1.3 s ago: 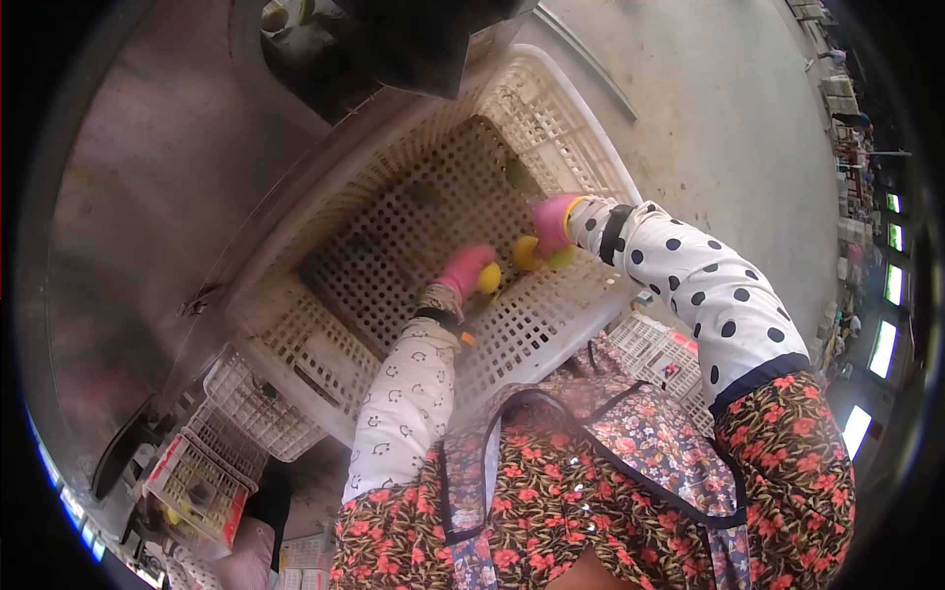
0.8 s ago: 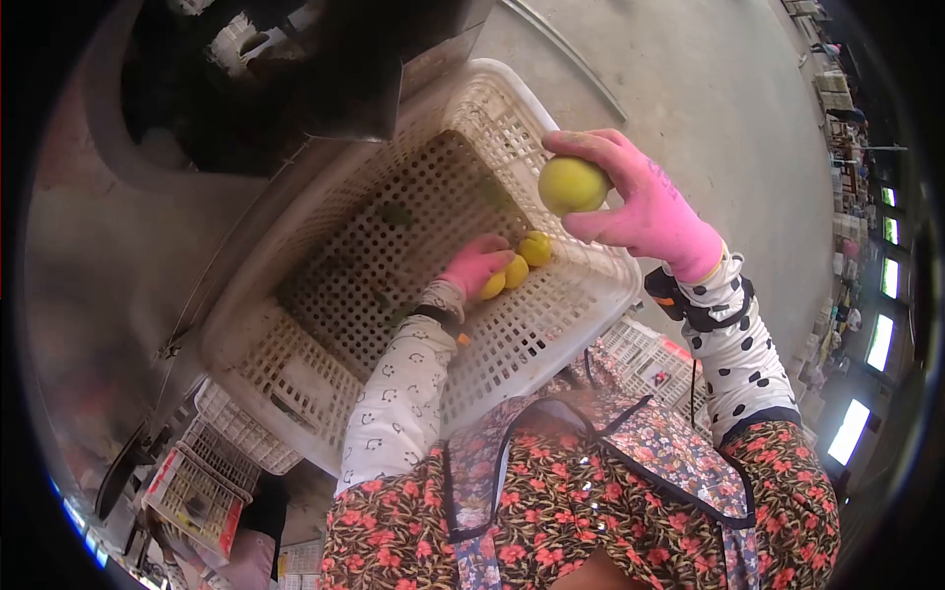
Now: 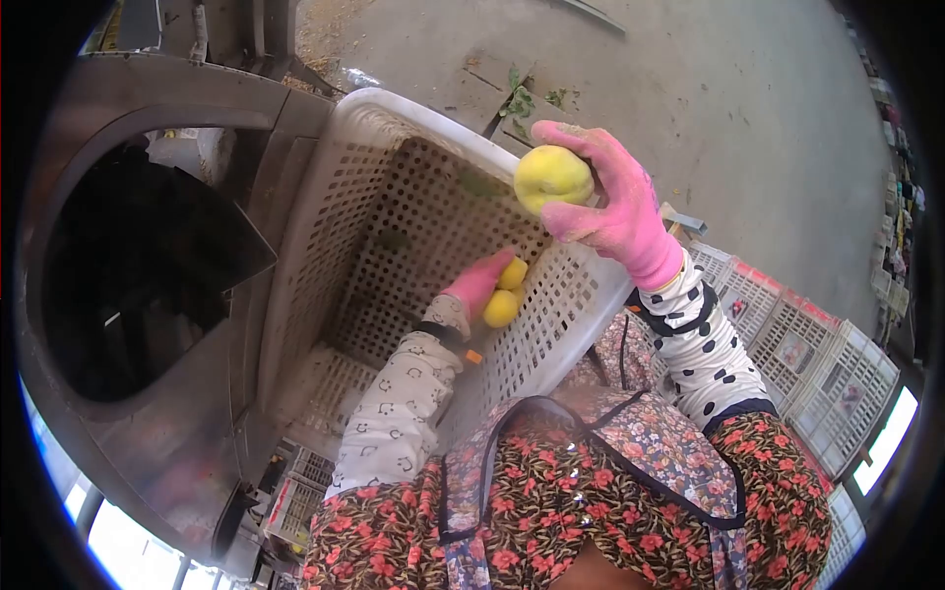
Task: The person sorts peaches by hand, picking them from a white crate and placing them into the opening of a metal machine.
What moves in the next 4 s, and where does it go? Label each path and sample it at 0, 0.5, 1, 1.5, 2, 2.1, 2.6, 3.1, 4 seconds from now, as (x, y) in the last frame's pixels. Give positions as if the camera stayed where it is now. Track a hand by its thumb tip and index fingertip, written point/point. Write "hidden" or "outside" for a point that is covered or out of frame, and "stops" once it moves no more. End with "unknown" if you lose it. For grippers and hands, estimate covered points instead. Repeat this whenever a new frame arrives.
yellow-green peach: (552, 180) (453, 227) hidden hidden hidden hidden hidden hidden hidden
yellow peach: (501, 308) (494, 312) (470, 363) (466, 360) (454, 349) (451, 346) (436, 332) (402, 265) (384, 79)
yellow peach: (511, 273) (490, 277) (422, 362) (387, 355) (406, 314) (432, 298) (431, 225) hidden hidden
yellow peach: (518, 294) (515, 293) (468, 309) (455, 261) hidden hidden hidden hidden hidden
left hand: (510, 252)/(521, 268) (472, 256)/(512, 269) (408, 352)/(447, 285) (312, 353)/(404, 256) (461, 295)/(352, 215) (485, 287)/(347, 207) (381, 287)/(370, 209) (451, 260)/(377, 223) (362, 356)/(331, 314)
right hand: (543, 212)/(547, 134) (454, 230)/(426, 146) (335, 122)/(365, 34) (450, 305)/(422, 172) (428, 311)/(357, 160) (446, 318)/(376, 185) (442, 254)/(407, 89) (419, 304)/(358, 154) (357, 128)/(377, 28)

